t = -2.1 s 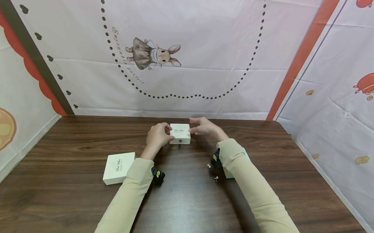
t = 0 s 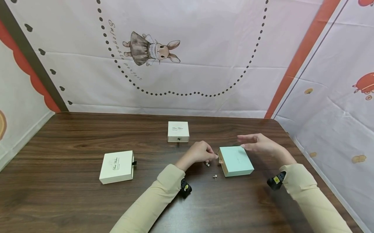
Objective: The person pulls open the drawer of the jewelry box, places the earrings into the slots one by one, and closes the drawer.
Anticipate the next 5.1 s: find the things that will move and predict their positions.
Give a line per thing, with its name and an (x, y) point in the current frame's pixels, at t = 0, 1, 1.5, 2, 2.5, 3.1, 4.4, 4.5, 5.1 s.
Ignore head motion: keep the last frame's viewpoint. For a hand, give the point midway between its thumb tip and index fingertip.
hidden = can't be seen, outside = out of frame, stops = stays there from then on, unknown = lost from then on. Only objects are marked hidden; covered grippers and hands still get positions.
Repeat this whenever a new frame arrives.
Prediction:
left hand: (213, 159) (217, 163) (217, 164) (210, 164) (205, 164) (200, 165) (192, 161) (193, 160) (198, 154)
right hand: (238, 143) (240, 155) stops

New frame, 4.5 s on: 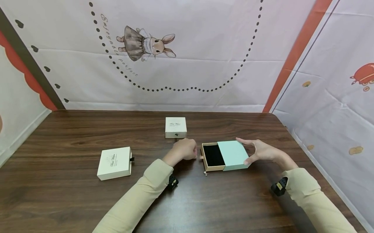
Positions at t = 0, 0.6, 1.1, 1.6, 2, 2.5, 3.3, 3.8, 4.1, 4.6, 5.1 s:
small silver earring: hidden hidden (204, 146) (208, 145) (212, 146) (214, 147) hidden hidden hidden hidden (212, 151)
left hand: (190, 156) (195, 150) (202, 147) (208, 147) (211, 149) (213, 150) (212, 153) (212, 152) (212, 153) (212, 151) (205, 155)

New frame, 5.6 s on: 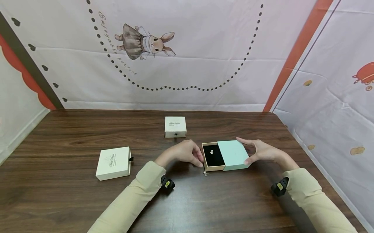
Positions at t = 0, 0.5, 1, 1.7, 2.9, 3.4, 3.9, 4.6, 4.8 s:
small silver earring: (205, 173) (205, 174) hidden hidden (209, 159) (212, 156) hidden hidden hidden
left hand: (200, 165) (202, 173) (204, 176) (200, 170) (207, 160) (210, 155) (212, 153) (212, 158) (213, 159)

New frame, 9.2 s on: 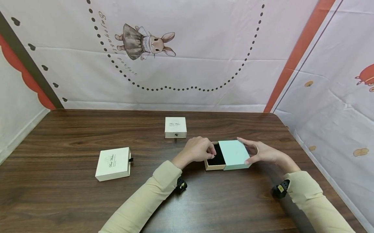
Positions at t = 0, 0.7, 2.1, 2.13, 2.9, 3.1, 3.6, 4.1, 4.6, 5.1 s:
left hand: (212, 157) (214, 157) (212, 156) (212, 156) (201, 152) (202, 153) (201, 154) (204, 153) (208, 153) (210, 153)

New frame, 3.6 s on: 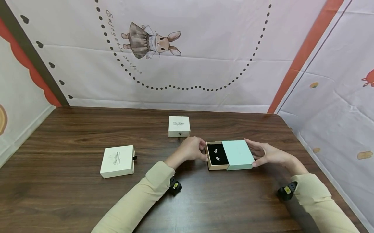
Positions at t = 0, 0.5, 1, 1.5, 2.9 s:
left hand: (205, 153) (208, 153) (212, 153) (214, 153) (221, 154)

